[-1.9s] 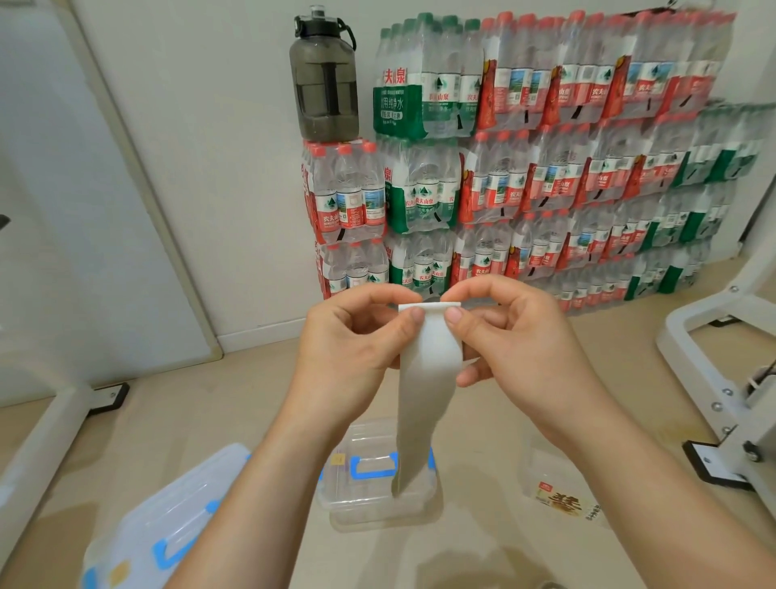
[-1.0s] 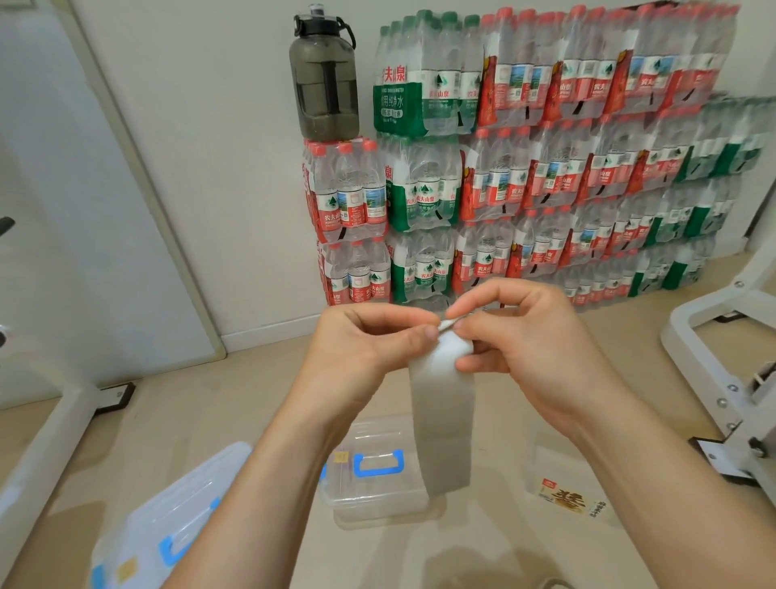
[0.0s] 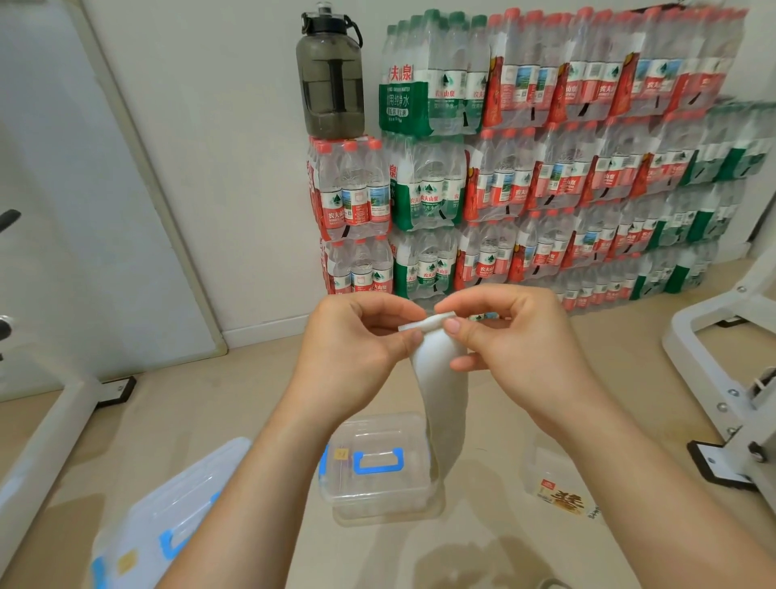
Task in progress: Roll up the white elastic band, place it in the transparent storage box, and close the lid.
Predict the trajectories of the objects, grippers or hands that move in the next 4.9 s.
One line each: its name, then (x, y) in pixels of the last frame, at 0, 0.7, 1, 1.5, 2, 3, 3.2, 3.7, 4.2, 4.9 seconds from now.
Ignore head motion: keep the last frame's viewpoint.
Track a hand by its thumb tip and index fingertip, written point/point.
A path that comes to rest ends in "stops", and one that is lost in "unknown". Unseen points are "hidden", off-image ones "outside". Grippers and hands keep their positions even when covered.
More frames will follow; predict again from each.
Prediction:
white elastic band: (443, 383) (441, 375) (435, 389) (416, 397) (435, 385) (436, 366) (437, 370) (419, 350) (424, 337) (417, 374)
left hand: (420, 334)/(427, 317) (419, 341)/(436, 326) (424, 328)/(426, 323) (411, 331)/(417, 325) (428, 334)/(413, 327) (446, 391)/(451, 310) (444, 389)/(450, 318) (418, 355)/(418, 296) (403, 322)/(408, 287) (417, 328)/(409, 322)
right hand: (442, 321)/(432, 310) (439, 329)/(440, 314) (432, 323)/(428, 305) (420, 321)/(414, 320) (423, 325)/(417, 310) (424, 329)/(425, 312) (424, 331)/(431, 309) (380, 374)/(385, 335) (388, 364)/(398, 339) (426, 375)/(390, 384)

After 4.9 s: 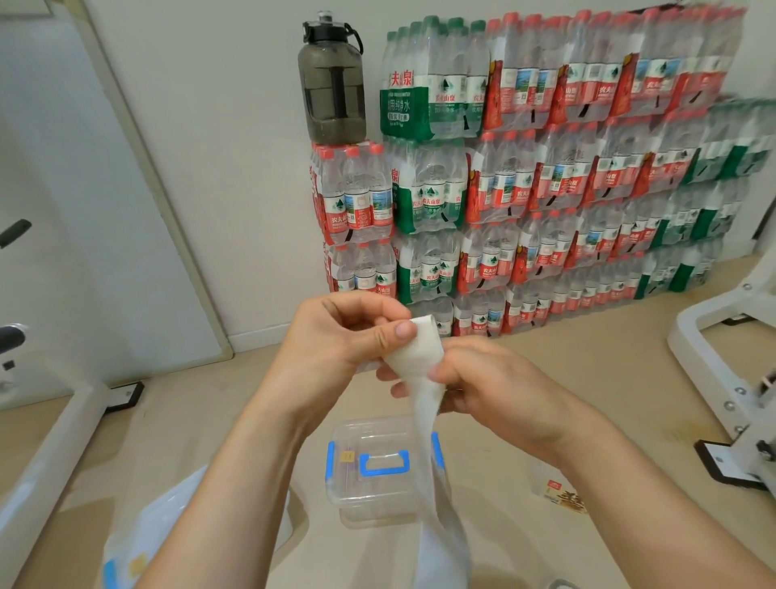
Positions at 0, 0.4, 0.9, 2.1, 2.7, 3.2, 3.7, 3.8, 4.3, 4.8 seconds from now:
white elastic band: (422, 376) (422, 363) (432, 402) (419, 386) (428, 399) (425, 407) (416, 404) (422, 392) (418, 406) (420, 392)
left hand: (420, 331)/(413, 325) (412, 320)/(417, 315) (411, 321)/(423, 305) (413, 343)/(418, 326) (414, 341)/(414, 318) (406, 347)/(419, 339) (425, 329)/(428, 324) (419, 328)/(425, 330) (416, 339)/(412, 326) (421, 348)/(417, 324)
right hand: (430, 377)/(395, 386) (423, 318)/(413, 314) (428, 317)/(415, 304) (428, 334)/(419, 327) (431, 329)/(419, 314) (429, 343)/(417, 329) (426, 341)/(425, 320) (425, 343)/(426, 321) (432, 333)/(427, 317) (426, 335)/(425, 316)

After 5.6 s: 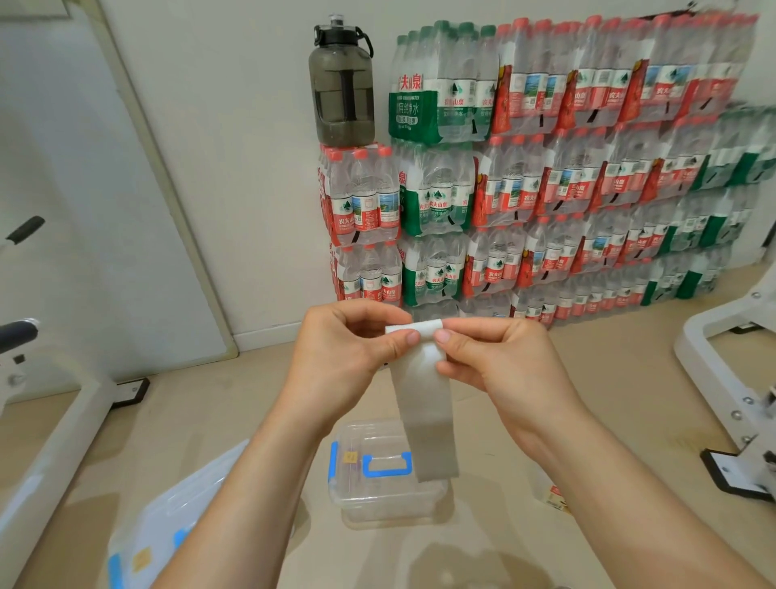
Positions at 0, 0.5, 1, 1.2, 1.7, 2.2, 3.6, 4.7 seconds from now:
white elastic band: (423, 389) (425, 385) (414, 394) (421, 389) (410, 387) (411, 390) (432, 366) (428, 378)
left hand: (420, 334)/(414, 323) (427, 344)/(418, 329) (418, 342)/(409, 325) (417, 340)/(409, 320) (407, 332)/(416, 306) (410, 340)/(414, 317) (430, 361)/(418, 342) (433, 346)/(435, 329)
right hand: (435, 335)/(430, 322) (435, 335)/(434, 314) (431, 337)/(424, 311) (433, 329)/(429, 310) (437, 329)/(427, 314) (423, 334)/(422, 323) (430, 351)/(447, 305) (429, 343)/(433, 321)

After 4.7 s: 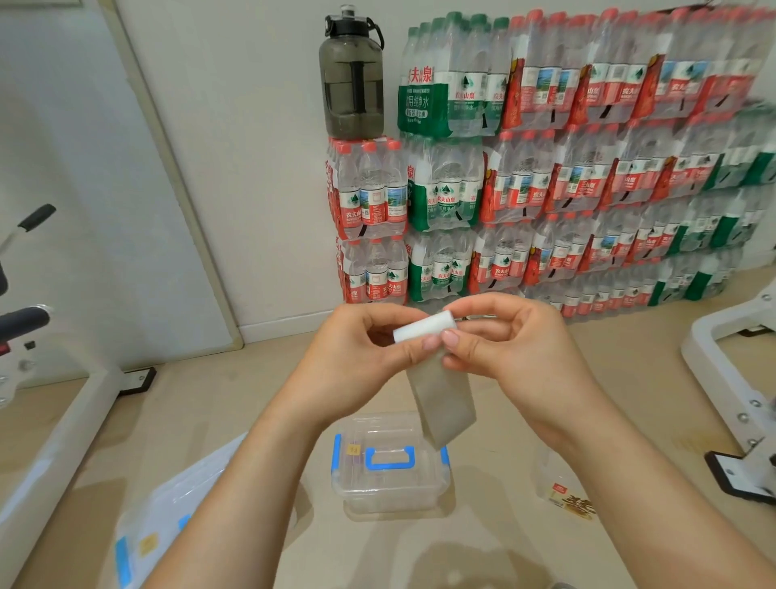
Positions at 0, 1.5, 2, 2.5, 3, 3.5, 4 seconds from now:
white elastic band: (436, 370) (419, 368) (417, 369) (434, 362) (434, 362) (431, 360) (450, 363)
left hand: (442, 339)/(444, 322) (425, 338)/(427, 314) (427, 323)/(430, 320) (429, 332)/(421, 312) (426, 324)/(424, 305) (438, 334)/(427, 305) (444, 355)/(453, 306)
right hand: (438, 335)/(442, 313) (438, 337)/(447, 313) (435, 344)/(435, 328) (434, 330)/(432, 304) (422, 339)/(428, 300) (432, 336)/(431, 291) (442, 342)/(457, 296)

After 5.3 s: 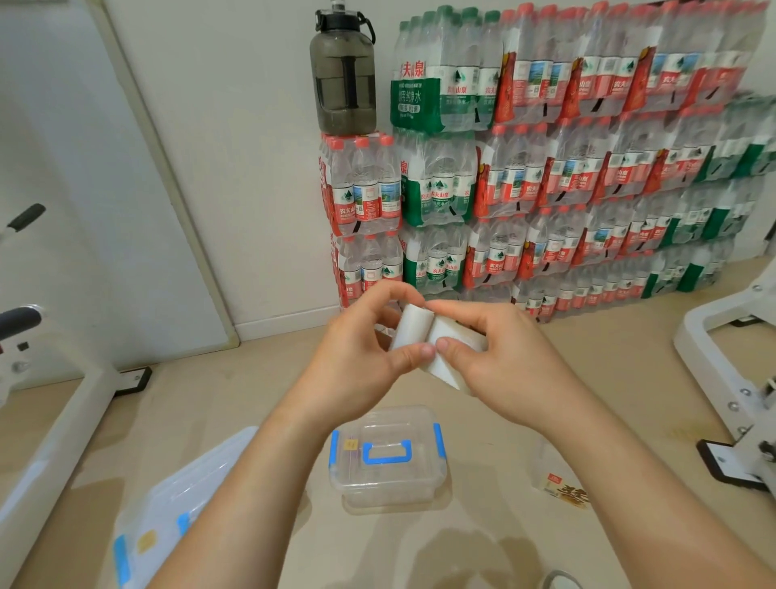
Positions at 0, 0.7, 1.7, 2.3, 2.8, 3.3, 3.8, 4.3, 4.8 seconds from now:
white elastic band: (429, 339) (428, 347) (428, 315) (429, 316) (427, 315) (463, 338) (491, 337) (552, 332) outside
left hand: (435, 344)/(429, 306) (432, 328)/(436, 315) (416, 329)/(399, 309) (431, 329)/(436, 295) (425, 338)/(419, 312) (476, 346)/(454, 286) (512, 358)/(479, 335) (557, 349)/(565, 262) outside
right hand: (438, 335)/(415, 293) (427, 326)/(429, 303) (433, 321)/(453, 298) (437, 314)/(453, 309) (418, 319)/(412, 280) (454, 314)/(474, 289) (475, 314)/(508, 293) (555, 331)/(567, 298) unknown

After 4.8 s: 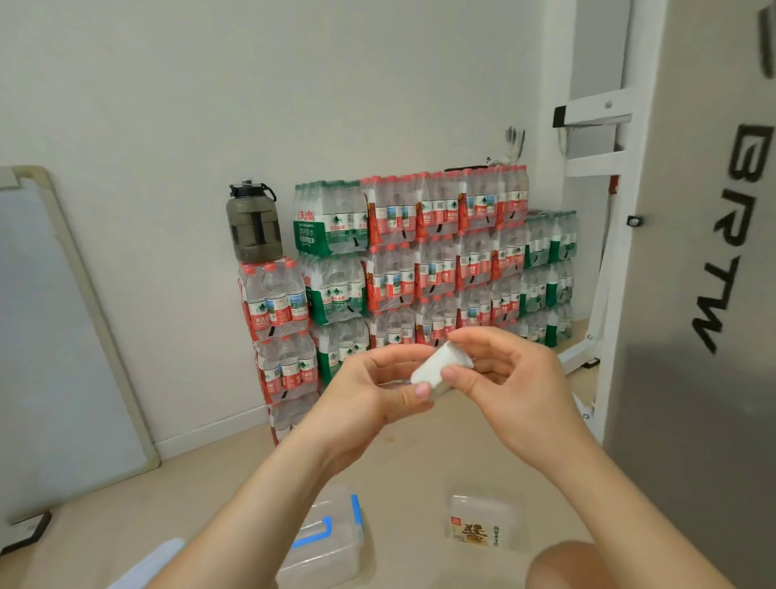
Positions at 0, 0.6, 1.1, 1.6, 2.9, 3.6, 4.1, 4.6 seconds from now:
white elastic band: (440, 368) (468, 400) (457, 446) (455, 467) (450, 480) stops
left hand: (435, 395)/(442, 357) (474, 419)/(471, 402) (458, 444)/(459, 439) (445, 466)/(448, 461) (443, 492)/(447, 476) (444, 491)/(447, 477) (443, 488)/(447, 474) (426, 470)/(431, 460)
right hand: (438, 373)/(441, 338) (469, 411)/(465, 392) (454, 450)/(449, 447) (457, 472)/(461, 467) (452, 492)/(451, 489) (450, 494)/(453, 497) (451, 489)/(454, 495) (454, 468)/(461, 475)

